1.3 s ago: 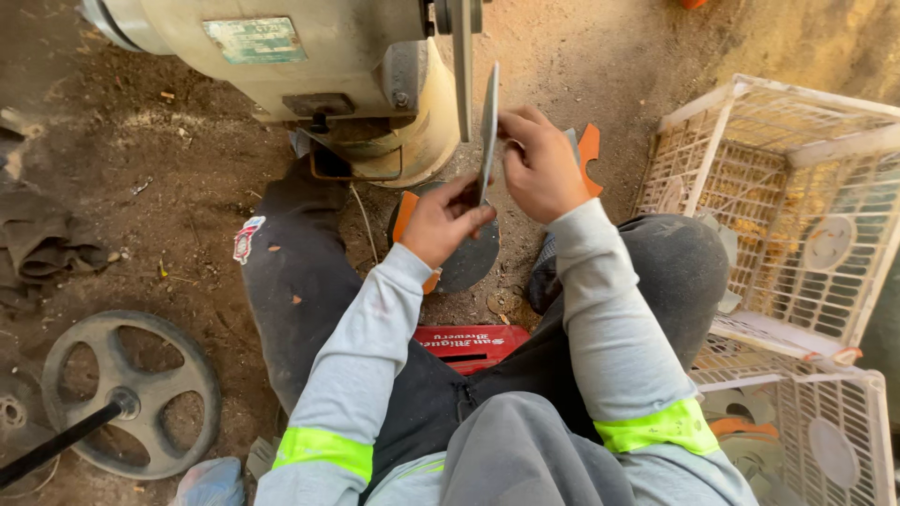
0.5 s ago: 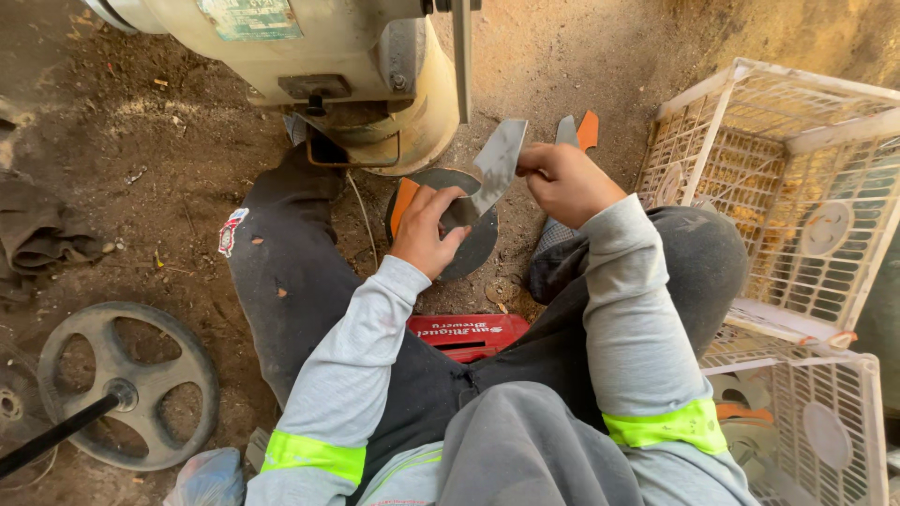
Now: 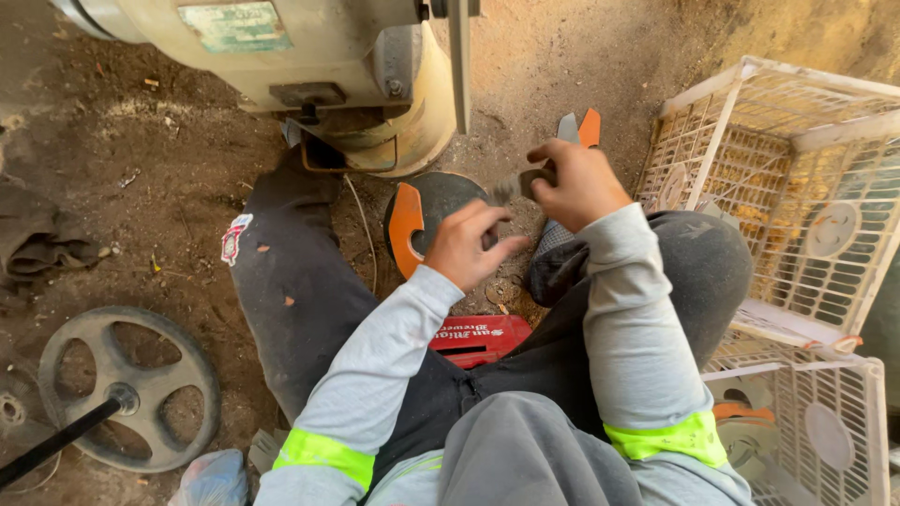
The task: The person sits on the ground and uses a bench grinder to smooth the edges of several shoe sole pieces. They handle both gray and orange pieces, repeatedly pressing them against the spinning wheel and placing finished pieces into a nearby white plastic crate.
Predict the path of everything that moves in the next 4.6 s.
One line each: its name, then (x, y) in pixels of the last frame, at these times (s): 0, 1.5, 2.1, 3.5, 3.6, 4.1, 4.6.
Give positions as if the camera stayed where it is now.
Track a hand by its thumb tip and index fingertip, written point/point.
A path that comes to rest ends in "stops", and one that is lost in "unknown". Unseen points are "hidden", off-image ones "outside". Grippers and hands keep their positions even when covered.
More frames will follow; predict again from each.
gray curved sole piece: (517, 188) (470, 141) (466, 146) (455, 153) (453, 155) (452, 202) (452, 216)
left hand: (529, 243)/(512, 209) (482, 209)/(490, 189) (487, 201)/(496, 174) (483, 194)/(487, 163) (480, 195)/(487, 166) (437, 231)/(433, 181) (429, 231)/(391, 187)
right hand: (532, 179)/(534, 156) (508, 139)/(479, 107) (500, 133)/(473, 97) (505, 131)/(473, 90) (501, 134)/(472, 92) (502, 191)/(498, 184) (481, 236)/(489, 219)

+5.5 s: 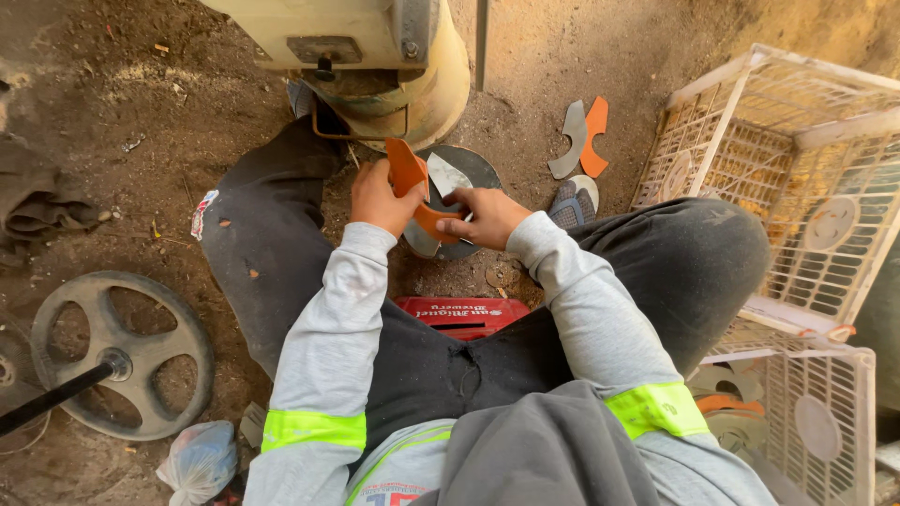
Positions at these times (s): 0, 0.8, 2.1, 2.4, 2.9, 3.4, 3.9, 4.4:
orange curved sole piece: (413, 187) (502, 111) (503, 63) (500, 102) (511, 81) (507, 107) (526, 106) (525, 121)
left hand: (421, 191)/(399, 174) (504, 190)/(503, 166) (505, 142)/(508, 133) (497, 181)/(500, 164) (512, 151)/(512, 150) (501, 183)/(502, 178) (517, 185)/(512, 165) (505, 202)/(489, 160)
right hand: (445, 225)/(452, 205) (520, 91)/(504, 63) (522, 73)/(501, 25) (519, 108)/(493, 68) (523, 97)/(503, 44) (520, 123)/(496, 73) (537, 116)/(520, 81) (543, 148)/(513, 102)

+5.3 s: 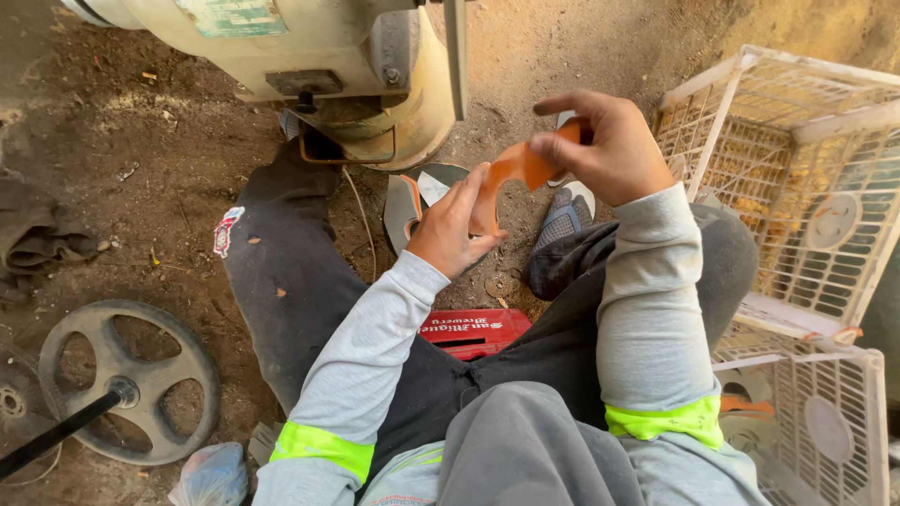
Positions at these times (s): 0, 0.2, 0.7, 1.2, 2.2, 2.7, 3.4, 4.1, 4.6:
orange curved sole piece: (513, 162) (489, 131) (471, 117) (478, 149) (475, 144) (485, 172) (504, 196) (484, 126) (468, 78)
left hand: (506, 240)/(483, 160) (509, 211)/(495, 165) (492, 183)/(491, 154) (504, 227)/(478, 167) (505, 210)/(492, 169) (490, 239)/(457, 181) (461, 237)/(470, 183) (488, 192)/(485, 168) (483, 143)/(487, 150)
right hand: (540, 138)/(537, 113) (514, 118)/(497, 94) (500, 126)/(468, 74) (513, 135)/(489, 121) (498, 121)/(478, 96) (516, 170)/(503, 163) (537, 157)/(511, 147) (494, 128)/(489, 106) (495, 91)/(468, 38)

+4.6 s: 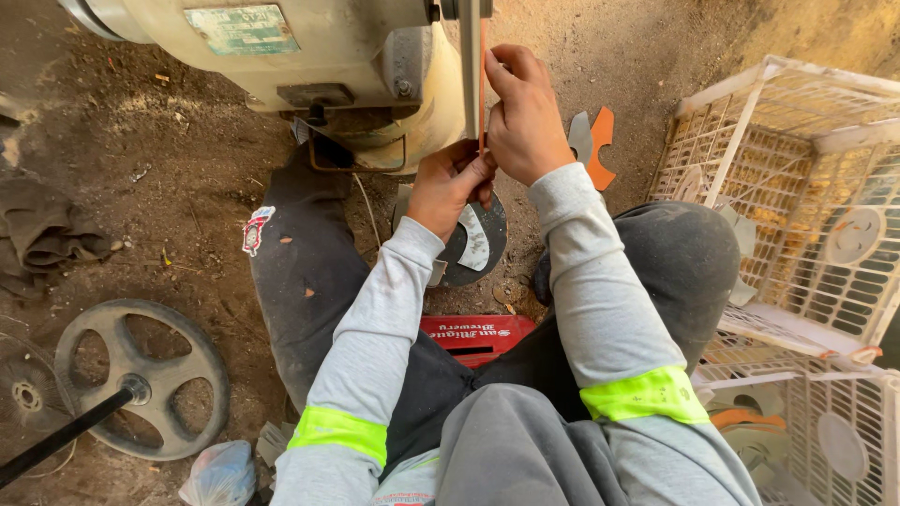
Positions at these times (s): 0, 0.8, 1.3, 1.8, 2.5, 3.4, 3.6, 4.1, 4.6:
orange curved sole piece: (482, 91) (503, 150) (486, 138) (519, 177) (510, 168) (506, 168) (487, 107) (480, 149) (496, 128)
left hand: (496, 157)/(500, 164) (506, 218)/(505, 193) (500, 212)/(498, 182) (490, 235)/(476, 196) (508, 231)/(482, 175) (486, 230)/(477, 190) (500, 188)/(498, 161) (491, 224)/(496, 197) (501, 208)/(493, 168)
right hand: (509, 104)/(483, 50) (532, 144)/(507, 107) (520, 158)/(488, 90) (553, 165)/(540, 118) (513, 157)/(520, 136) (539, 161)/(510, 146) (517, 121)/(494, 81) (508, 176)/(483, 124) (522, 131)/(503, 100)

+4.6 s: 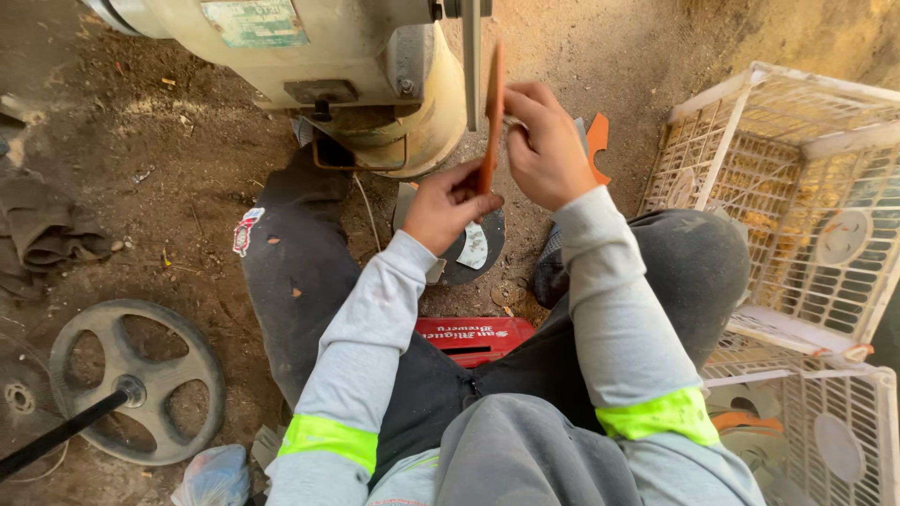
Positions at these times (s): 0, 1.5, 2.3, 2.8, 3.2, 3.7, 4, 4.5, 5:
orange curved sole piece: (494, 121) (475, 124) (499, 174) (533, 184) (498, 153) (478, 132) (476, 168) (479, 147) (483, 146)
left hand: (499, 200)/(490, 162) (486, 197)/(487, 171) (503, 246)/(496, 202) (504, 244)/(480, 190) (510, 223)/(496, 184) (499, 195)/(497, 178) (494, 226)/(460, 195) (506, 195)/(495, 177) (507, 208)/(486, 181)
right hand: (519, 122)/(500, 93) (498, 134)/(476, 71) (517, 174)/(501, 139) (560, 179)/(550, 168) (552, 117)/(520, 122) (512, 145)/(480, 101) (529, 172)/(495, 159) (509, 133)/(482, 92) (521, 138)/(494, 121)

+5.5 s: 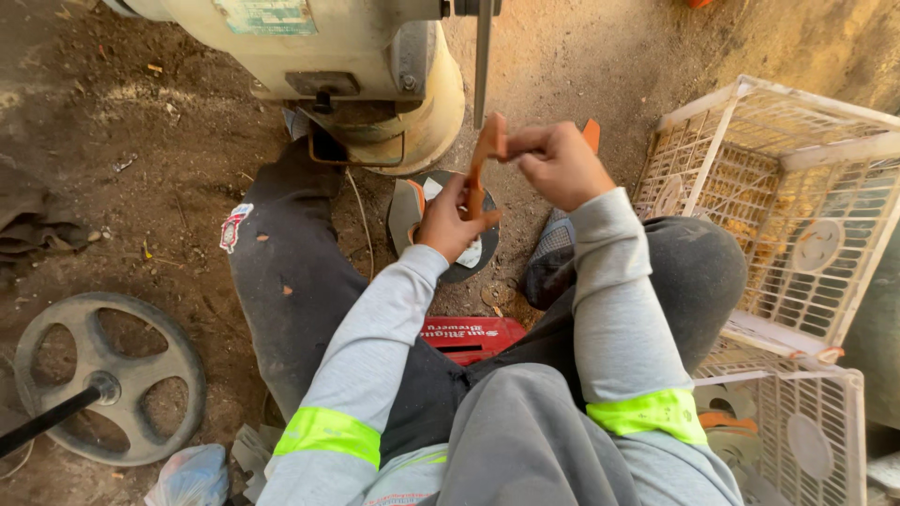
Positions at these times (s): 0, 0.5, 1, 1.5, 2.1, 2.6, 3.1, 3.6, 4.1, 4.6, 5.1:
orange curved sole piece: (480, 157) (483, 153) (491, 179) (474, 189) (479, 187) (477, 181) (458, 196) (462, 202) (461, 201) (449, 194) (471, 190)
left hand: (503, 212)/(478, 184) (508, 200)/(492, 182) (450, 212)/(442, 187) outside/(572, 450) outside outside/(653, 492) outside outside outside/(502, 464) (408, 211)/(399, 192) (466, 235)/(438, 198)
right hand: (530, 154)/(499, 136) (512, 131)/(485, 102) (550, 150)/(519, 148) (513, 204)/(505, 193) (518, 190)/(509, 178) (508, 202)/(501, 185) (491, 216)/(489, 211) (492, 228)/(497, 223) (468, 225)/(479, 214) (451, 213)/(468, 191) (471, 192)/(485, 182)

